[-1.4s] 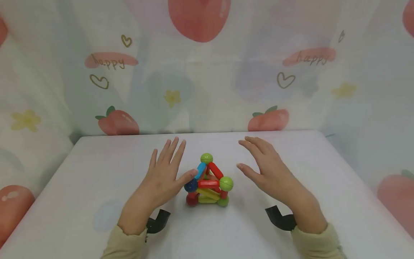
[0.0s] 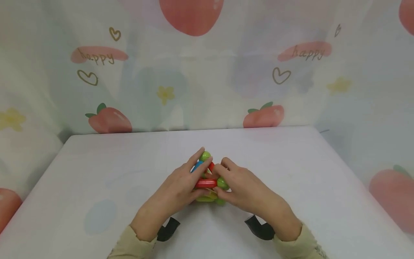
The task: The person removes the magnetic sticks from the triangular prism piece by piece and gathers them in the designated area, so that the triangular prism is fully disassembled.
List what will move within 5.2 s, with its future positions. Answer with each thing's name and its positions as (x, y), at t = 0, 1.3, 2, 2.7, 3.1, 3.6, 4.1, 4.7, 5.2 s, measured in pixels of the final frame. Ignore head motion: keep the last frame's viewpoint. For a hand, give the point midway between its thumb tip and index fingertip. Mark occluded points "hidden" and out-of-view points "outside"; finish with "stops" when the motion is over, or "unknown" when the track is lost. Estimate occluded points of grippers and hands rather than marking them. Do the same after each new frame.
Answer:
green magnetic ball: (223, 183) (222, 182) (238, 168) (246, 155) (249, 155) (249, 157) (248, 160) (246, 151) (244, 148)
right hand: (223, 184) (226, 185) (237, 171) (250, 155) (254, 155) (253, 156) (253, 159) (251, 151) (249, 147)

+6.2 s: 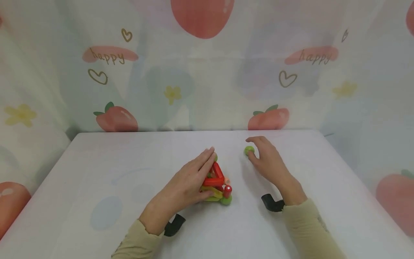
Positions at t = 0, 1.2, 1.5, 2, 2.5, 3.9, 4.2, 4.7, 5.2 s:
short red magnetic stick: (213, 182) (210, 182) (210, 182) (209, 183) (209, 184) (247, 157) (252, 154) stops
right hand: (255, 146) (221, 183) (219, 185) (216, 186) (215, 186) (251, 160) (256, 157) stops

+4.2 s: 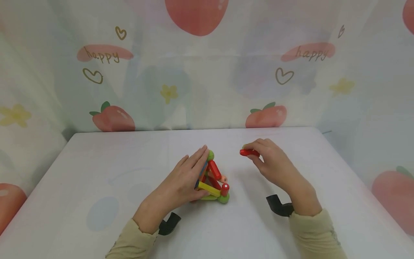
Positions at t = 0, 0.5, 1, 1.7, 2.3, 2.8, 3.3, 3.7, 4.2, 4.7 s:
right hand: (253, 155) (256, 155) (255, 155) (254, 160) (260, 159) (261, 155) (261, 153) (259, 148) (252, 148) (244, 153)

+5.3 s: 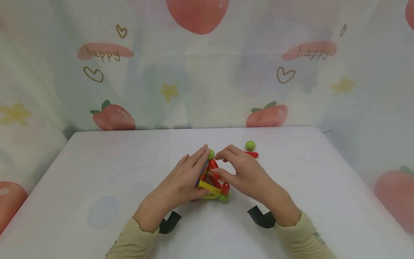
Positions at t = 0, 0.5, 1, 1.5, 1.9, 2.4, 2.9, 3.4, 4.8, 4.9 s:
short red magnetic stick: (214, 166) (216, 168) (220, 162) (220, 160) (234, 153) (248, 147) (250, 150) (250, 151) (250, 159) (250, 159)
right hand: (222, 167) (218, 170) (223, 165) (226, 163) (238, 153) (253, 149) (254, 151) (255, 151) (256, 160) (256, 159)

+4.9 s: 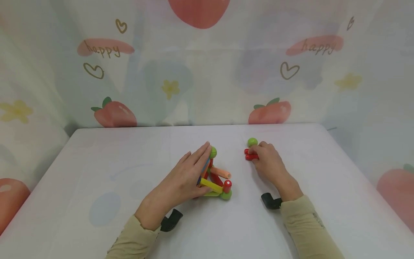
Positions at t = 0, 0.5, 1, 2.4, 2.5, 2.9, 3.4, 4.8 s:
long peach magnetic stick: (221, 173) (221, 173) (221, 173) (221, 170) (222, 170) (222, 169) (227, 163) (253, 157)
right hand: (259, 157) (257, 153) (238, 158) (227, 171) (226, 172) (226, 172) (232, 166) (259, 159)

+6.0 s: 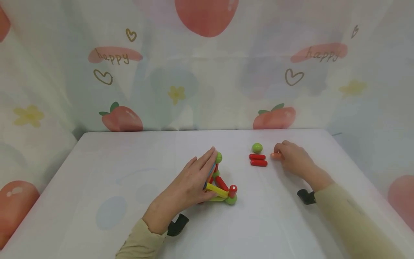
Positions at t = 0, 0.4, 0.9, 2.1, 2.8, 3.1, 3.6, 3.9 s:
right hand: (280, 157) (278, 155) (275, 151) (254, 170) (235, 196) (236, 198) (235, 199) (239, 196)

